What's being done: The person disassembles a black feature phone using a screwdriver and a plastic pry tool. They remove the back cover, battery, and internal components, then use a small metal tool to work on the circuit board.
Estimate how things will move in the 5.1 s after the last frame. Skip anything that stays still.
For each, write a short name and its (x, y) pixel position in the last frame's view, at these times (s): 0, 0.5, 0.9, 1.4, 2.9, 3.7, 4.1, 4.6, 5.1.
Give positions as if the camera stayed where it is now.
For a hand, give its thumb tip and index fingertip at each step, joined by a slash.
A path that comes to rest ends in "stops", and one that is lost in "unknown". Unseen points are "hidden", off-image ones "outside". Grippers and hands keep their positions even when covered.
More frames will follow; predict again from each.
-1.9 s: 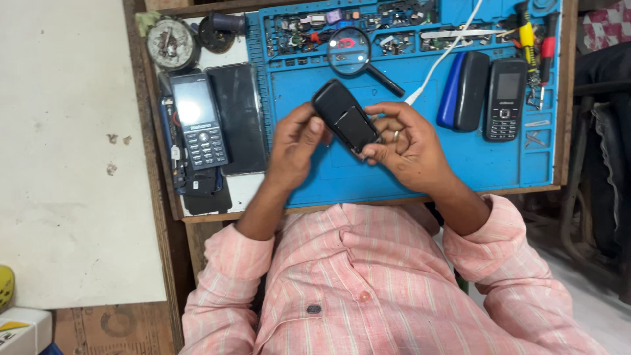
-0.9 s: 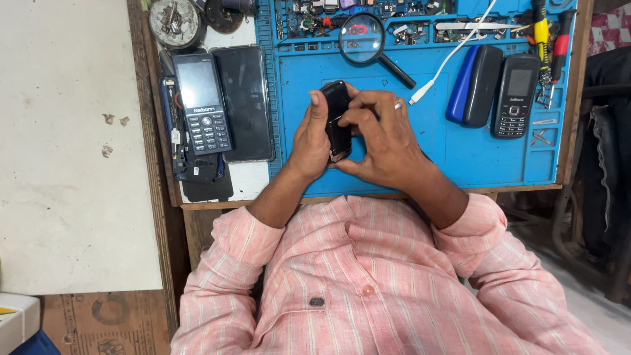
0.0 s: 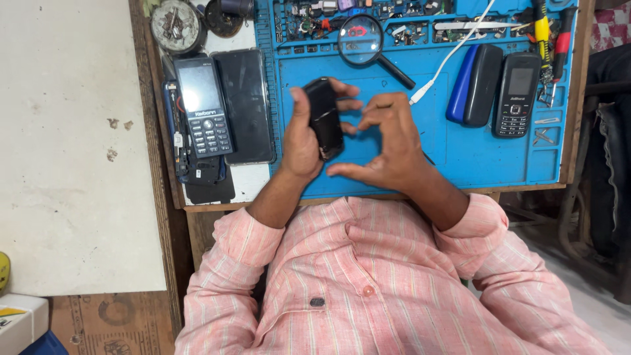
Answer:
black feature phone body: (323, 117) (386, 145) (309, 95) (312, 95) (308, 93) (309, 95) (311, 94) (298, 99) (312, 105)
flat black phone battery: (328, 130) (351, 115) (369, 103) (366, 109) stops
red screwdriver with cream cap: (426, 156) (426, 156) (426, 156) (426, 156) hidden hidden hidden (384, 124) (358, 140)
left hand: (291, 90)/(341, 84) (403, 177)/(412, 125) (259, 78)/(313, 44) (282, 78)/(315, 46) (303, 83)/(286, 46) (306, 81)/(285, 53) (307, 80)/(287, 55) (248, 81)/(296, 46) (251, 84)/(316, 51)
right hand: (330, 173)/(362, 122) (399, 103)/(368, 112) (380, 120)/(366, 81) (366, 190)/(363, 144) (339, 128)/(337, 119) (337, 126)/(335, 119) (336, 119)/(338, 113) (374, 147)/(396, 123) (360, 153)/(406, 122)

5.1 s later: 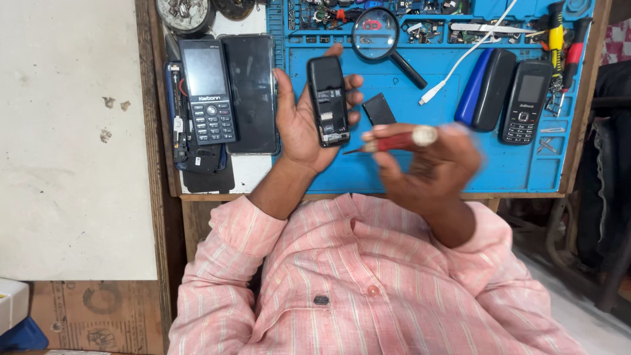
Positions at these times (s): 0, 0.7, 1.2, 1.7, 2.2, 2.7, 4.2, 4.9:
red screwdriver with cream cap: (393, 142) (368, 148) (363, 145) (358, 144) (353, 139) (369, 136) (406, 116) (375, 134)
left hand: (268, 72)/(337, 44) (265, 77)/(339, 52) (261, 78)/(337, 52) (257, 79)/(334, 52) (259, 79)/(336, 52) (298, 76)/(330, 49) (298, 74)/(319, 48) (313, 78)/(311, 49)
right hand: (381, 155)/(442, 127) (355, 158)/(400, 144) (350, 156)/(393, 135) (337, 161)/(384, 137) (340, 155)/(379, 128) (351, 148)/(400, 125) (392, 117)/(440, 81) (350, 133)/(349, 119)

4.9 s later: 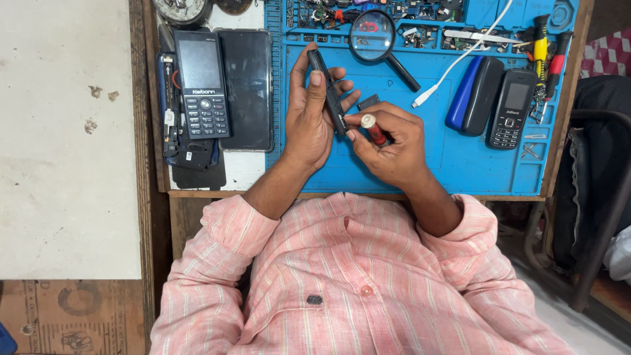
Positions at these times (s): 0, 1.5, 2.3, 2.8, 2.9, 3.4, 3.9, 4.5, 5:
black feature phone body: (327, 94) (324, 92) (334, 93) (335, 97) (336, 96) (341, 98) (342, 95) (350, 98) (352, 92)
red screwdriver with cream cap: (376, 132) (376, 136) (375, 129) (368, 118) (367, 119) (373, 113) (379, 106) (385, 108) (386, 91)
left hand: (315, 76)/(313, 47) (312, 76)/(302, 46) (332, 83)/(314, 39) (343, 86)/(321, 45) (342, 87)/(323, 45) (350, 96)/(332, 50) (355, 103)/(334, 55) (369, 125)/(345, 54) (365, 133)/(343, 58)
right hand: (350, 131)/(350, 117) (351, 122)/(351, 113) (356, 136)/(350, 113) (357, 134)/(355, 111) (356, 136)/(354, 109) (351, 129)/(355, 117) (352, 117)/(356, 108) (362, 122)/(367, 104) (367, 107)/(364, 67)

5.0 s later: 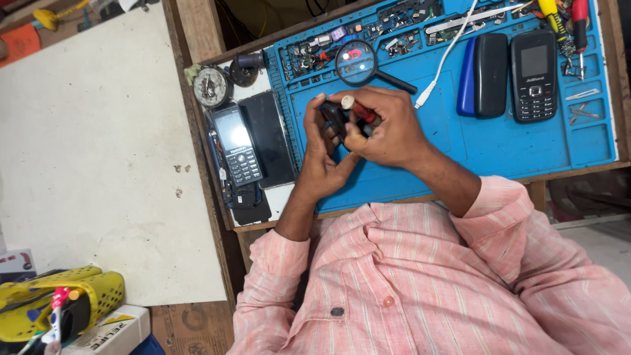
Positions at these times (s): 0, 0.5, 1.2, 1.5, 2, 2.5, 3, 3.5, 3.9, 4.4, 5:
black feature phone body: (335, 120) (334, 123) (351, 134) (358, 121) (359, 126) (359, 125) (361, 126) (370, 123) stops
red screwdriver with cream cap: (362, 111) (355, 119) (383, 117) (386, 106) (382, 99) (383, 99) (384, 91) (394, 82) stops
phone front cover with white keypad: hidden hidden hidden (351, 141) (329, 132) (328, 130) (329, 130) (330, 132) (330, 133) (332, 133) (329, 129)
left hand: (364, 150)/(320, 97) (360, 149)/(321, 96) (362, 154)/(340, 104) (365, 152)/(337, 93) (337, 144)/(308, 88) (336, 143)/(308, 88) (334, 144)/(310, 89) (333, 150)/(319, 88) (333, 149)/(319, 88) (330, 144)/(320, 90) (333, 132)/(302, 95)
right hand: (350, 129)/(335, 99) (349, 131)/(333, 103) (370, 137)/(352, 110) (373, 113)/(357, 91) (376, 106)/(360, 84) (375, 111)/(359, 87) (373, 99)/(363, 85) (381, 92)/(374, 82) stops

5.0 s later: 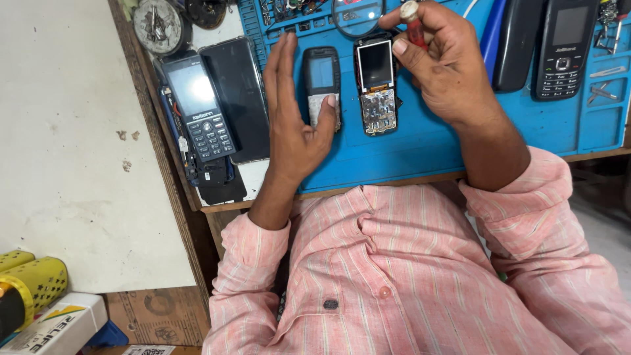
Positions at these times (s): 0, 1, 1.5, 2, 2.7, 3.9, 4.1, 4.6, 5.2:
black feature phone body: (377, 86) (363, 83) (353, 73) (354, 74) (373, 89) (362, 68) stops
red screwdriver with cream cap: (414, 30) (408, 70) (408, 101) (412, 103) (430, 59) (407, 69) stops
phone front cover with white keypad: (323, 89) (321, 74) stops
left hand: (329, 94)/(291, 42) (361, 110)/(340, 70) (351, 107)/(328, 64) (353, 107)/(329, 64) (361, 114)/(352, 74) (344, 109)/(349, 78) (345, 111)/(349, 82) (347, 114)/(351, 86) (345, 108)/(351, 81)
right hand: (393, 41)/(389, 29) (377, 73)/(374, 44) (371, 102)/(380, 92) (375, 99)/(381, 90) (384, 64)/(392, 32) (374, 96)/(374, 54) (374, 95)/(373, 56) stops

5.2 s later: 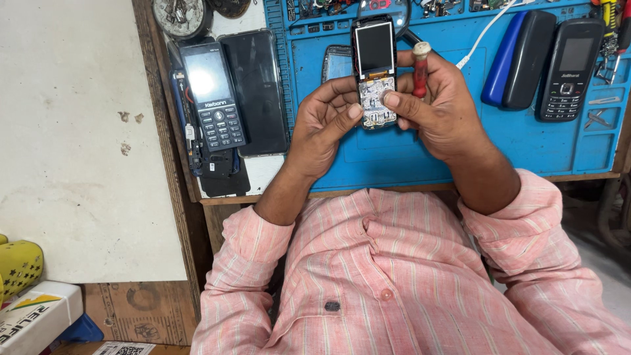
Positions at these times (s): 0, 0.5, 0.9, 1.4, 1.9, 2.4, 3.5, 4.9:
black feature phone body: (376, 73) (377, 72) (374, 71) (368, 82) (364, 82) (370, 74) (332, 85) (336, 88)
red screwdriver with cream cap: (420, 73) (419, 73) (414, 71) (409, 82) (400, 80) (415, 78) (405, 69) (397, 72)
left hand: (358, 108)/(364, 82) (356, 103)/(363, 76) (356, 103)/(363, 76) (352, 112)/(357, 78) (353, 113)/(361, 85) (352, 109)/(344, 60) (276, 84)/(351, 62) (278, 90)/(356, 61)
right hand: (388, 96)/(386, 62) (384, 96)/(386, 67) (384, 93)/(387, 68) (378, 99)/(380, 84) (373, 101)/(371, 86) (379, 97)/(379, 77) (405, 80)/(407, 62) (400, 80)/(400, 69)

